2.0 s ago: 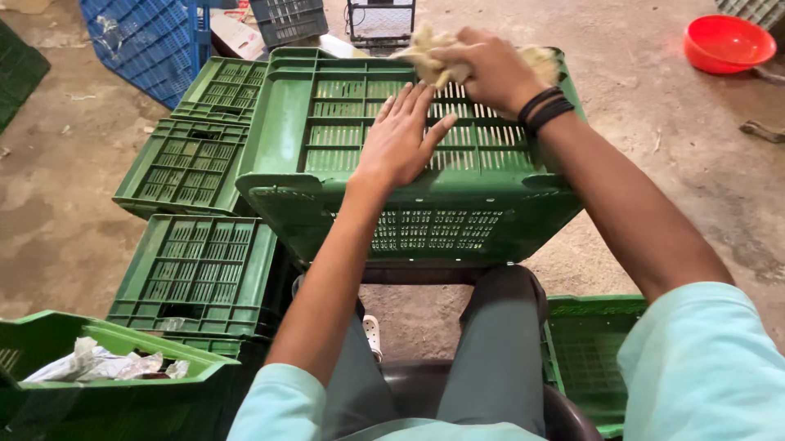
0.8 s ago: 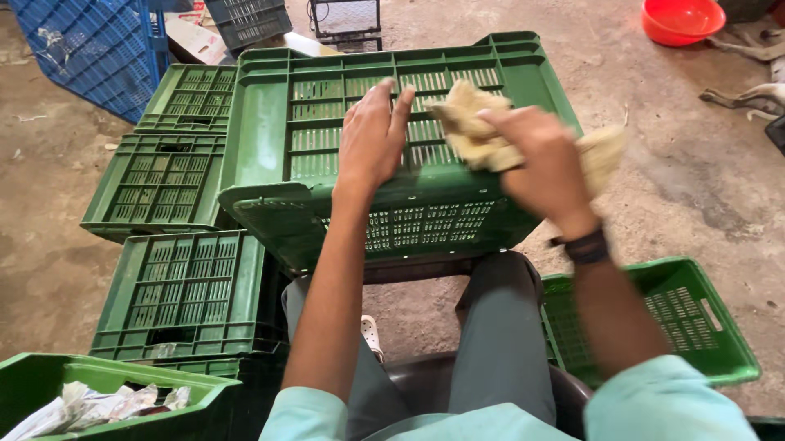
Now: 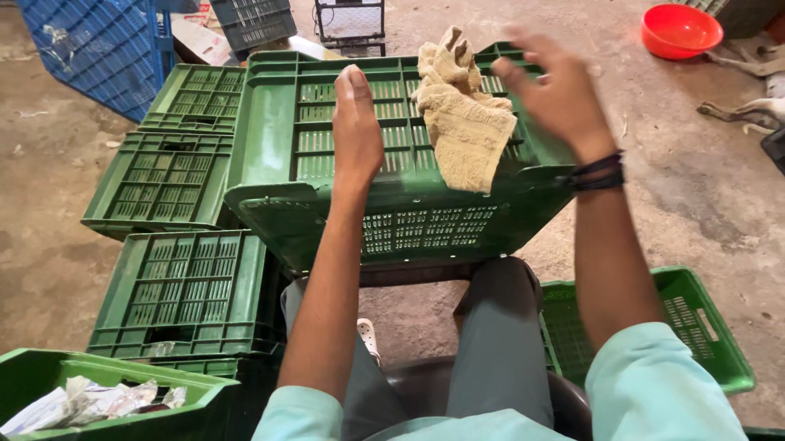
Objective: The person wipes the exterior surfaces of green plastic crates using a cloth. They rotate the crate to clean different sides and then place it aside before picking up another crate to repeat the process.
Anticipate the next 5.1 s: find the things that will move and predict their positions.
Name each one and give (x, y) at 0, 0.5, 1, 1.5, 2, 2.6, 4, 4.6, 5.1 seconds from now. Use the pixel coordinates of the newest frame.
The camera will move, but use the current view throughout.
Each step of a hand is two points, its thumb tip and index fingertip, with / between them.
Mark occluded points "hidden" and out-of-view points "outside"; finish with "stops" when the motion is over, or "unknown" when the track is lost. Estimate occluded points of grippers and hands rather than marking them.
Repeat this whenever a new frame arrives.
green plastic crate: (405, 162) (405, 159) (412, 155) (415, 153) (417, 150) (415, 153) (421, 153) stops
beige cloth rag: (460, 113) (396, 113) (523, 68) (378, 60) (493, 85) (505, 97) (281, 113) (380, 87) (292, 90)
left hand: (353, 75)/(358, 66) (354, 73)/(366, 72) (365, 72)/(366, 68) (363, 71)/(366, 64) (282, 76)/(272, 74) (279, 103)/(250, 94) (256, 91)/(264, 101) (268, 96)/(270, 94) (261, 102)/(253, 70)
right hand: (497, 73)/(508, 33) (412, 137)/(382, 116) (539, 88)/(527, 49) (391, 120)/(374, 96) (515, 119)/(490, 91) (531, 125)/(510, 97) (297, 160)/(264, 130) (393, 90)/(383, 65) (314, 126)/(296, 111)

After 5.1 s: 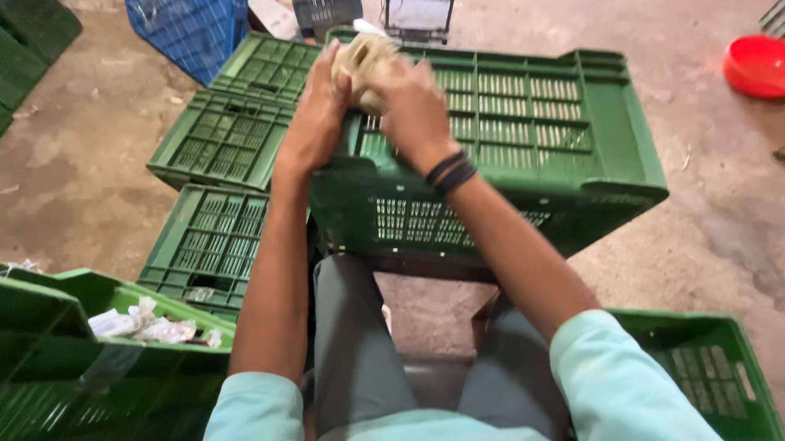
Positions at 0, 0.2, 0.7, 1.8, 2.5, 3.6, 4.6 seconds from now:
green plastic crate: (481, 153) (475, 149) (478, 147) (477, 156) (468, 149) (511, 131) (542, 135)
beige cloth rag: (365, 67) (424, 55) (327, 51) (514, 100) (634, 213) (761, 69) (514, 67)
left hand: (340, 74)/(333, 42) (309, 69)/(317, 37) (282, 63)/(299, 35) (285, 61)/(318, 62) (278, 64)/(306, 64) (333, 170)/(265, 134) (478, 219)/(481, 217)
right hand: (380, 106)/(365, 89) (433, 62)/(427, 40) (341, 78)/(314, 69) (546, 125)/(519, 111) (684, 255)/(658, 220) (733, 28)/(711, 21) (516, 73)/(524, 25)

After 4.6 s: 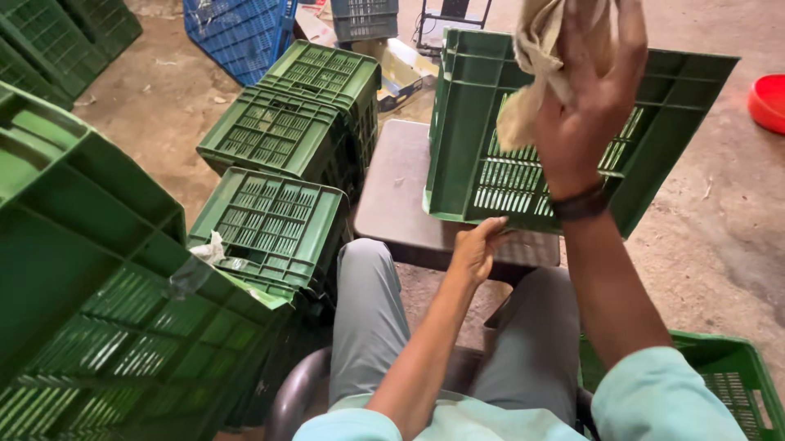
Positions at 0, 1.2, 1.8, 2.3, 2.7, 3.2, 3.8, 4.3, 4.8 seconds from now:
green plastic crate: (564, 135) (558, 122) (546, 111) (518, 119) (516, 107) (512, 124) (528, 135) (527, 137) (529, 130)
beige cloth rag: (546, 61) (455, 123) (565, 59) (494, 175) (635, 62) (588, 186) (617, 59) (587, 68) (615, 71)
left hand: (499, 215)/(502, 213) (486, 183)/(495, 173) (497, 188)/(497, 186) (465, 185)/(477, 185) (477, 183)/(477, 184) (466, 199)/(466, 199) (500, 212)/(499, 213) (490, 220)/(490, 220) (488, 213)/(488, 213)
right hand: (547, 68)/(557, 25) (476, 156)/(463, 143) (603, 69)/(601, 23) (518, 199)/(502, 180) (662, 52)/(699, 34) (578, 210)/(592, 187) (618, 92)/(645, 33) (589, 77)/(608, 61) (587, 105)/(610, 81)

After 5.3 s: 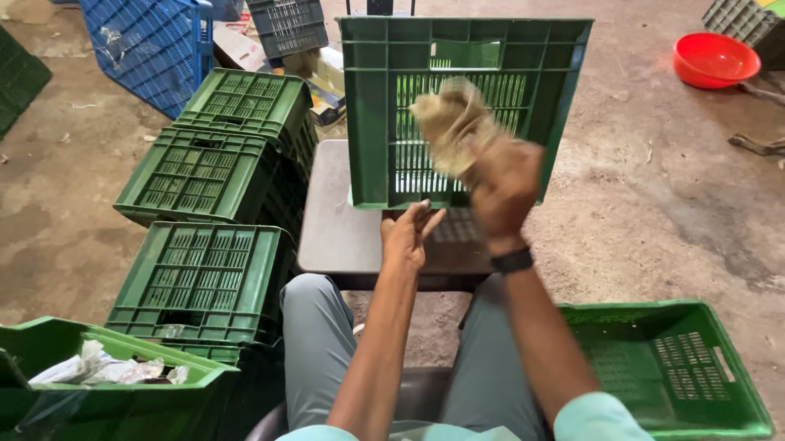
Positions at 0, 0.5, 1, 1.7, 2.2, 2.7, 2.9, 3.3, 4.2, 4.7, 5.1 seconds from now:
green plastic crate: (460, 113) (453, 110) (460, 122) (457, 121) (443, 127) (455, 125) (459, 132) (458, 138) (454, 131) (438, 134) (437, 135)
beige cloth rag: (456, 129) (474, 171) (436, 85) (495, 179) (427, 187) (401, 202) (414, 206) (442, 131) (411, 118) (344, 199) (350, 211)
left hand: (423, 206)/(420, 202) (417, 202)/(413, 203) (425, 207)/(424, 208) (421, 205)/(422, 204) (409, 206)/(412, 203) (416, 211)/(417, 201) (420, 218)/(423, 213) (426, 225)/(425, 219) (420, 223)/(418, 220) (396, 225)/(394, 214) (390, 222)/(391, 211)
right hand: (486, 152)/(477, 141) (474, 205)/(474, 191) (448, 103)/(442, 75) (508, 189)/(510, 169) (453, 202)/(436, 188) (425, 229)/(402, 216) (430, 221)/(418, 207) (441, 157)/(446, 131) (418, 145)/(411, 116) (357, 209)/(336, 190) (362, 215)/(337, 209)

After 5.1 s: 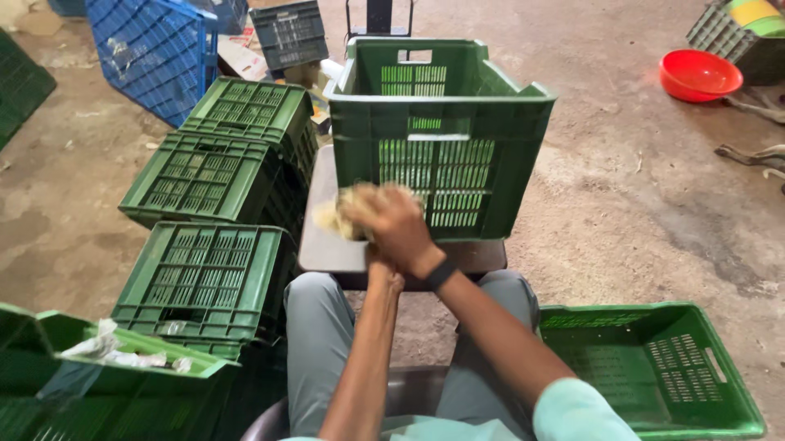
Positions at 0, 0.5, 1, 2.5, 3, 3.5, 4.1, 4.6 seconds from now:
green plastic crate: (435, 141) (429, 142) (437, 142) (446, 144) (455, 139) (464, 131) (453, 139) (462, 142)
beige cloth rag: (352, 211) (494, 111) (510, 201) (444, 214) (456, 126) (433, 197) (523, 201) (477, 84)
left hand: (389, 224)/(391, 214) (399, 227)/(398, 229) (407, 229)/(407, 229) (412, 236)/(410, 233) (422, 229)/(411, 231) (423, 219)/(424, 213) (421, 231)/(415, 229) (432, 229)/(428, 227)
right hand: (363, 214)/(340, 208) (519, 108)/(516, 91) (510, 227)/(509, 201) (439, 242)/(447, 223) (461, 139)/(466, 114) (446, 225)/(449, 215) (524, 223)/(524, 198) (454, 138)/(454, 101)

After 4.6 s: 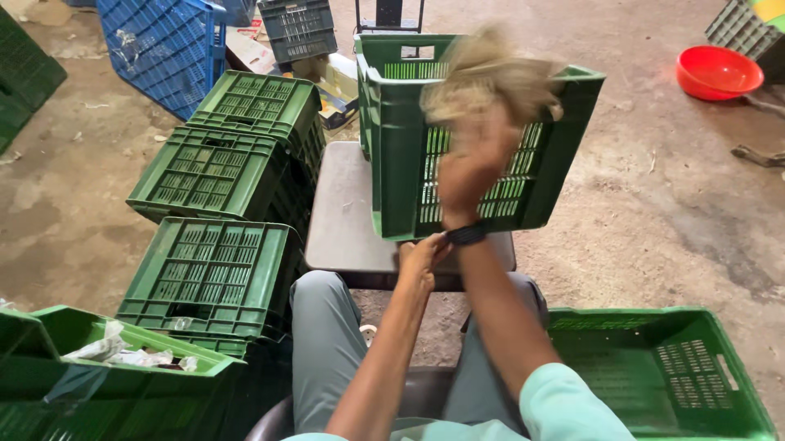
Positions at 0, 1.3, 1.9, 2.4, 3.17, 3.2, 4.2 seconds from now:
green plastic crate: (472, 141) (447, 160) (446, 157) (417, 171) (415, 149) (414, 150) (445, 172)
beige cloth rag: (491, 83) (442, 193) (439, 218) (598, 113) (541, 104) (545, 94) (429, 204)
left hand: (439, 230)/(435, 227) (416, 284)/(417, 273) (356, 147)/(368, 177) (445, 245)/(455, 214) (326, 198)/(296, 190) (342, 211)/(308, 203) (370, 257)/(379, 247)
right hand: (465, 139)/(466, 101) (452, 197)/(456, 167) (444, 223)/(464, 198) (616, 131)/(636, 106) (539, 112)/(553, 88) (539, 106)/(558, 82) (445, 233)/(424, 187)

